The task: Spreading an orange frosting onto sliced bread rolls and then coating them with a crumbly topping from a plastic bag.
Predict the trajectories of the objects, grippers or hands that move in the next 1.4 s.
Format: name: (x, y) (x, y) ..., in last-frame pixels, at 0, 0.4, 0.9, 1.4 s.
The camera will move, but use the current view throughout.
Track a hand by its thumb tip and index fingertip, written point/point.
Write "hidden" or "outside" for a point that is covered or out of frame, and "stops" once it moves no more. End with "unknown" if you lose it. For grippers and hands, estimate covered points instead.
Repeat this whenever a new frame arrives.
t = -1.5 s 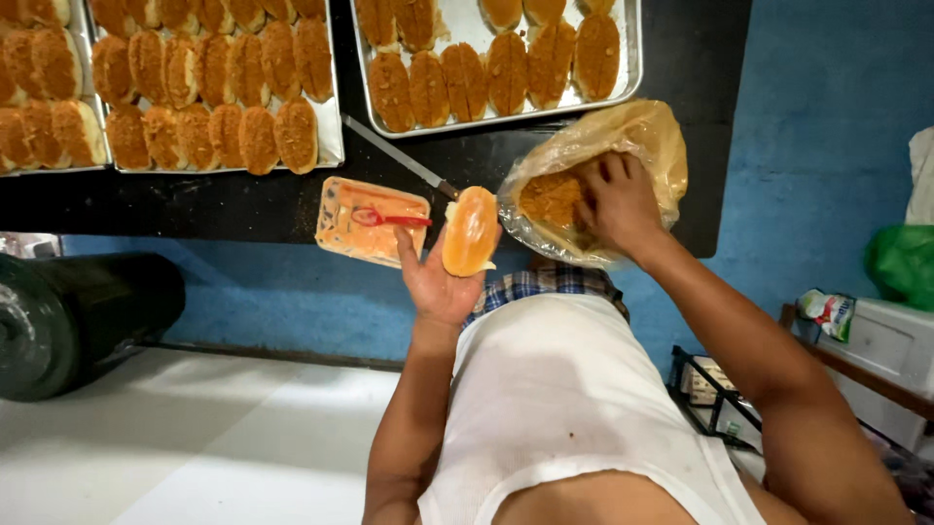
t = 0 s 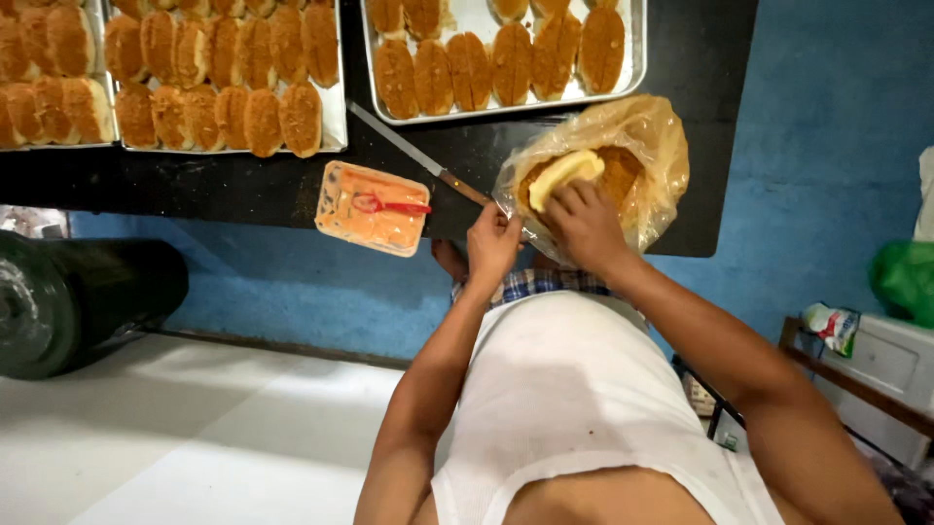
oval bread roll with orange frosting: (566, 178) (570, 169) (569, 181) (578, 139)
left hand: (523, 212)/(512, 209) (515, 219)/(510, 216) (517, 217)/(514, 213) (495, 246)/(494, 242)
right hand: (544, 214)/(548, 205) (562, 187)/(573, 180) (559, 197)/(566, 183) (614, 105)/(610, 115)

